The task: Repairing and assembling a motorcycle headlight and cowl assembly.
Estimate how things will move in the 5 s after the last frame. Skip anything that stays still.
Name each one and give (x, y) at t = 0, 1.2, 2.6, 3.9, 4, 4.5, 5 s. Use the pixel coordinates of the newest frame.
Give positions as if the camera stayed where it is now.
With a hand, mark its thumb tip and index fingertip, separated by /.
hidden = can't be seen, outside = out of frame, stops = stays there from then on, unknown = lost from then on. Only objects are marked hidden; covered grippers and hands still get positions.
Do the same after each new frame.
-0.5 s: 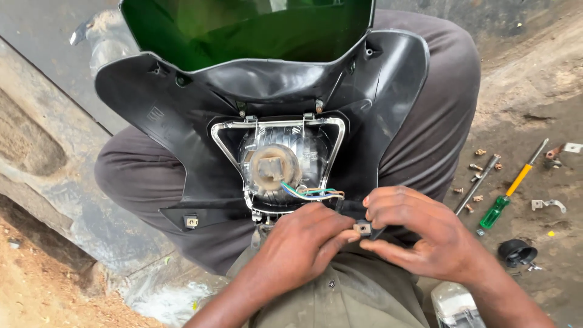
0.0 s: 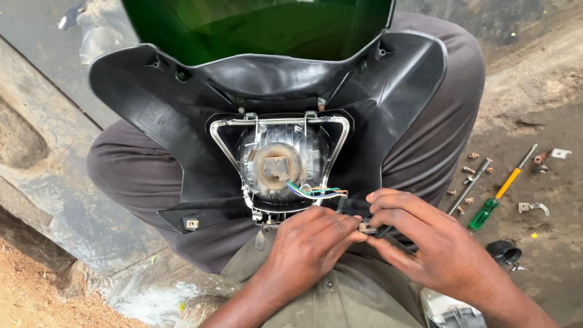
black motorcycle headlight cowl with green visor: (278, 112) (280, 104) (282, 103) (280, 116) (277, 114) (293, 107) (292, 105)
left hand: (357, 240)/(355, 218) (363, 240)/(353, 222) (349, 238)/(349, 222) (339, 225)/(339, 219) (336, 223)/(338, 222) (332, 211)/(333, 219) (333, 215)/(327, 229)
right hand: (373, 246)/(377, 221) (371, 249)/(376, 222) (366, 241)/(373, 220) (364, 238)/(365, 194) (366, 237)/(365, 194) (372, 243)/(373, 197) (384, 224)/(366, 208)

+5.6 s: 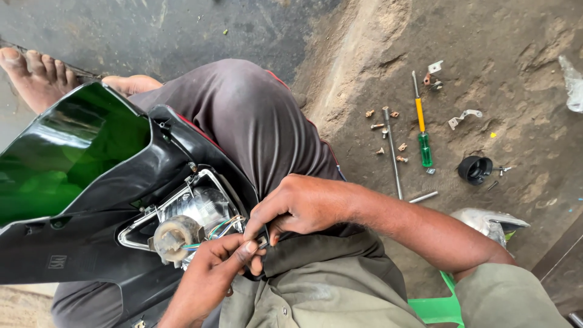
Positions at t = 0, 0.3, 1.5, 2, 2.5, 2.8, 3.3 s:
black motorcycle headlight cowl with green visor: (141, 196) (135, 200) (134, 181) (133, 171) (125, 184) stops
small metal clip nut: (261, 241) (258, 242) (242, 230) (241, 214) stops
small metal clip nut: (431, 170) (431, 170) hidden (413, 127) (430, 199) (380, 212) hidden
left hand: (252, 244)/(264, 255) (252, 244)/(262, 249) (231, 235)/(240, 224) (201, 236)/(209, 219) (197, 256)/(198, 237) (253, 278)/(239, 258) (283, 253)/(273, 238)
right hand: (281, 233)/(247, 238) (277, 232)/(240, 237) (403, 131)/(407, 118) (410, 135)/(408, 128) (446, 235)/(426, 218) (383, 258)/(371, 242) (344, 185)/(335, 176)

